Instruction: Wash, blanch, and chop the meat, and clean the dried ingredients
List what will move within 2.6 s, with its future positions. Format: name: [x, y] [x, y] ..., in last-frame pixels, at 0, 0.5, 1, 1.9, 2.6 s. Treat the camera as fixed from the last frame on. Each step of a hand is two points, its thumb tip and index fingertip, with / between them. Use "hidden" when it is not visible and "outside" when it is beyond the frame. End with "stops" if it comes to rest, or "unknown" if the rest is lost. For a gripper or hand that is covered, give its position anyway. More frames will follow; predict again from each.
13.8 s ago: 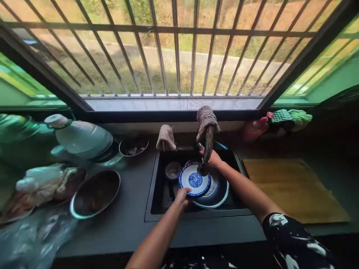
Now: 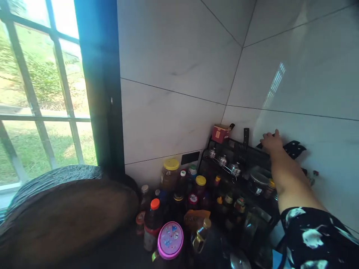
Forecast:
cleaver with dark handle: [264, 146] [161, 221] outside hidden hidden

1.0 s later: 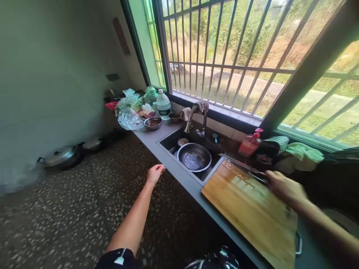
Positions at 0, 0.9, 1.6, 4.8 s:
cleaver with dark handle: [241, 165] [184, 150] [191, 162] [263, 179]
left hand: [165, 165]/[165, 166] [170, 135]/[172, 137] [185, 142]/[190, 141] unknown
right hand: [248, 173]/[250, 171] [187, 144]/[187, 146] [188, 152]/[188, 153] unknown

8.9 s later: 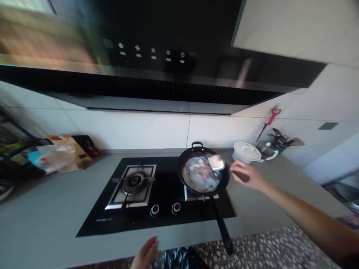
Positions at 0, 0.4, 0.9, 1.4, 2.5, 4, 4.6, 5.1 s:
black wok with long handle: [204, 172] [207, 172] [204, 171] [204, 171] [203, 172] [208, 175] [198, 221] hidden
metal spatula with wooden handle: [225, 166] [217, 158] [225, 163] [214, 177] [226, 172] [223, 164] [210, 208] hidden
chicken leg: [202, 173] [202, 173] [207, 180] [209, 189] [203, 180] [204, 184] [192, 244] hidden
left hand: [175, 236]/[173, 233] [224, 211]/[222, 216] [207, 215]/[213, 221] [180, 215]/[176, 207] [219, 213]/[225, 223] [234, 224]/[231, 224] outside unknown
right hand: [233, 177]/[227, 173] [223, 155]/[221, 154] [233, 162]/[232, 160] [223, 178]/[222, 175] [229, 161]/[230, 161] [234, 171]/[229, 169] [216, 197]/[209, 190] unknown

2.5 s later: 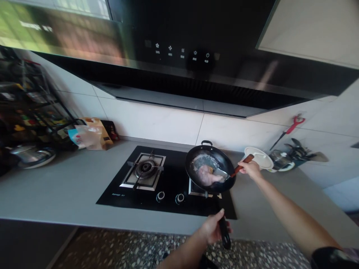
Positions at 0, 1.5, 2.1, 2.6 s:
black wok with long handle: [210, 170] [214, 173] [200, 209] hidden
metal spatula with wooden handle: [233, 173] [232, 164] [214, 198] hidden
chicken leg: [209, 176] [209, 180] [192, 228] hidden
left hand: [220, 209]/[225, 219] [235, 221]/[231, 221] outside unknown
right hand: [238, 163]/[239, 163] [242, 173]/[237, 170] [221, 189]/[214, 182] unknown

